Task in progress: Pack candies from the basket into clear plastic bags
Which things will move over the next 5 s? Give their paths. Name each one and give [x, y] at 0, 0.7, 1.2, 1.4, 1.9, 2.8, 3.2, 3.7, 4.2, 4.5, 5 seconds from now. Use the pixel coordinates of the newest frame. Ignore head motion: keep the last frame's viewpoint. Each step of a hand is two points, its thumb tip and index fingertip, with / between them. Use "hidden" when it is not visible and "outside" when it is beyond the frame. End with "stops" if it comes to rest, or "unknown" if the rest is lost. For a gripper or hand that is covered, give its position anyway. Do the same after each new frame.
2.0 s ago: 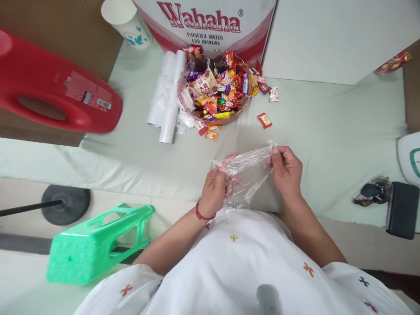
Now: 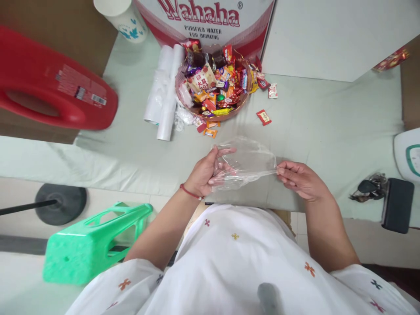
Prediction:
clear plastic wrap sheet: [244, 164] [241, 157] [240, 163] [237, 156] [240, 156] [243, 160] [247, 174] [247, 175] [252, 170] [250, 171] [249, 177]
left hand: [218, 140]/[236, 151] [207, 138]/[225, 144] [208, 137]/[225, 147] [203, 136]/[222, 144] [201, 138]/[221, 143] [211, 149]/[223, 156] [224, 153]/[227, 169] [225, 155]/[229, 176] [226, 154]/[231, 170] [226, 154]/[230, 171] [229, 173]/[224, 176]
right hand: [280, 169]/[282, 175] [254, 167]/[255, 173] [264, 181]/[269, 187] [271, 173]/[270, 178] [248, 176]/[250, 181] [270, 165]/[269, 169] [277, 191]/[275, 196] [268, 148]/[268, 145] [283, 137]/[285, 141] [271, 137]/[270, 130] [238, 147]/[240, 147]

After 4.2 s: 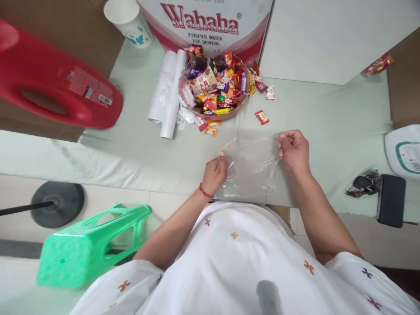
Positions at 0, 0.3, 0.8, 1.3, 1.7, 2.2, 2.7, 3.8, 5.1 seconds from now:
clear plastic wrap sheet: [251, 166] [249, 167] [247, 172] [242, 165] [238, 159] [236, 157] [240, 154] [236, 160] [235, 157]
left hand: [226, 151]/[231, 167] [226, 151]/[229, 168] [229, 169]/[224, 173] [209, 162]/[206, 168] [205, 160]/[208, 158] [236, 153]/[234, 136] [234, 152]/[233, 135] [233, 152]/[234, 135] [231, 157]/[231, 139]
right hand: [280, 135]/[282, 138] [268, 135]/[267, 128] [237, 144]/[239, 144] [246, 128]/[247, 133] [240, 127]/[240, 130] [255, 149]/[257, 144] [269, 145]/[266, 154] [238, 182]/[246, 193] [244, 136]/[248, 138]

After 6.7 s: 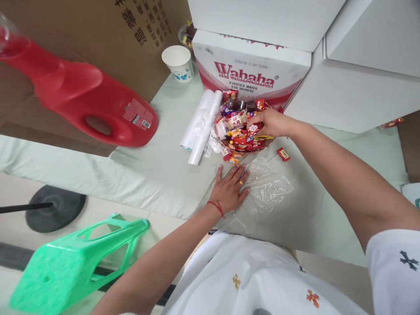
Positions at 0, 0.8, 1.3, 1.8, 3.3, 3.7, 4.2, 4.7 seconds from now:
handful of assorted wrapped candies: hidden [252, 197] [251, 190] [253, 189] [250, 189] [250, 192] [249, 189] [253, 185]
round green foil candy: hidden hidden hidden hidden [243, 180] [240, 172] [237, 144] [238, 145]
left hand: [249, 189]/[250, 172] [242, 185]/[247, 168] [239, 182]/[244, 174] [247, 180]/[246, 179] [240, 184]/[246, 177] [240, 176]/[239, 171] [237, 153]/[235, 143] [231, 186]/[230, 188]
right hand: [255, 135]/[247, 129] [247, 193]/[239, 199] [262, 195]/[251, 189] [261, 202]/[257, 201] [254, 196]/[246, 185] [255, 195]/[247, 187] [259, 196]/[248, 183] [259, 168]/[255, 167]

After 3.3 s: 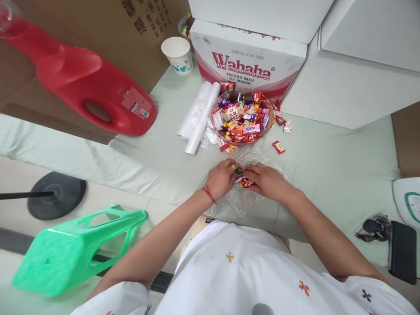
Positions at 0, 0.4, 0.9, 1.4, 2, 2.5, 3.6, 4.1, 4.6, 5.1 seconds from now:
clear plastic wrap sheet: [249, 184] [249, 184] [249, 184] [249, 179] [249, 183] [252, 185] [249, 183] [247, 185] [243, 189] [240, 185]
round green foil candy: [238, 171] [234, 162] [232, 135] stops
left hand: [234, 174]/[241, 168] [234, 165]/[233, 161] [231, 143]/[230, 134] [226, 176]/[225, 178] [235, 210]/[244, 206] [222, 220]/[235, 216] [261, 225]/[257, 196] [246, 205]/[249, 204] [237, 210]/[233, 203] [228, 197]/[225, 206]
right hand: [248, 186]/[240, 175] [249, 185]/[241, 178] [252, 186]/[242, 173] [253, 159]/[250, 159] [266, 163]/[260, 165] [280, 180]/[266, 175] [255, 186]/[252, 186] [252, 181]/[251, 181] stops

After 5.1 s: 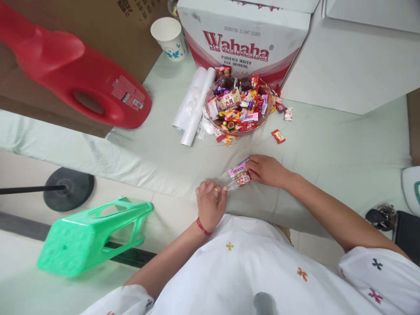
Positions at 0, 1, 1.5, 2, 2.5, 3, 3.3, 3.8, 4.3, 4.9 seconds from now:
clear plastic wrap sheet: [237, 176] [243, 170] [239, 170] [239, 171] [247, 168] [248, 167] [247, 168] [249, 169] [243, 169] [237, 176]
handful of assorted wrapped candies: [240, 172] [244, 169] [240, 169] [241, 170] [244, 168] [245, 167] [245, 168] [248, 170] [243, 168] [238, 173]
left hand: [225, 187]/[223, 197] [239, 183]/[246, 175] [229, 182]/[231, 184] [224, 172]/[222, 176] [228, 176]/[246, 169] [228, 177]/[245, 169] [229, 177]/[246, 169] [234, 181]/[247, 172] [236, 183]/[247, 177] [223, 189]/[234, 185]
right hand: [249, 171]/[247, 171] [250, 168]/[249, 170] [250, 166]/[249, 169] [249, 167]/[249, 169] [263, 155]/[263, 157] [271, 163]/[271, 164] [272, 158]/[276, 158] [265, 159]/[269, 161] [247, 171]/[241, 169] [246, 197]/[234, 176]

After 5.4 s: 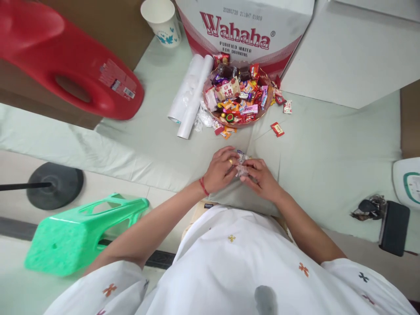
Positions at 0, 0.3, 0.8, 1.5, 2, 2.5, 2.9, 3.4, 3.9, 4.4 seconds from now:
clear plastic wrap sheet: [241, 165] [244, 165] [250, 163] [244, 165] [287, 194] [404, 98] [398, 95] stops
handful of assorted wrapped candies: [241, 164] [244, 165] [250, 162] [244, 165] [287, 194] [404, 98] [398, 95] stops
small folded clear plastic piece: hidden hidden hidden hidden hidden hidden [205, 119] [205, 116] [239, 160] [251, 165]
left hand: [236, 167]/[239, 167] [239, 163]/[238, 165] [243, 158]/[241, 159] [240, 159]/[237, 157] [237, 168]/[235, 170] [231, 175]/[230, 174] [210, 150]/[201, 159] [210, 122]/[206, 125] [237, 163]/[235, 165] [252, 169]/[249, 179]
right hand: [240, 179]/[235, 171] [247, 166]/[247, 162] [242, 173]/[244, 154] [262, 175]/[253, 167] [283, 195]/[278, 189] [416, 136]/[397, 137] [297, 181]/[293, 181] [293, 183]/[288, 182] [273, 173]/[267, 172] [255, 167]/[252, 172]

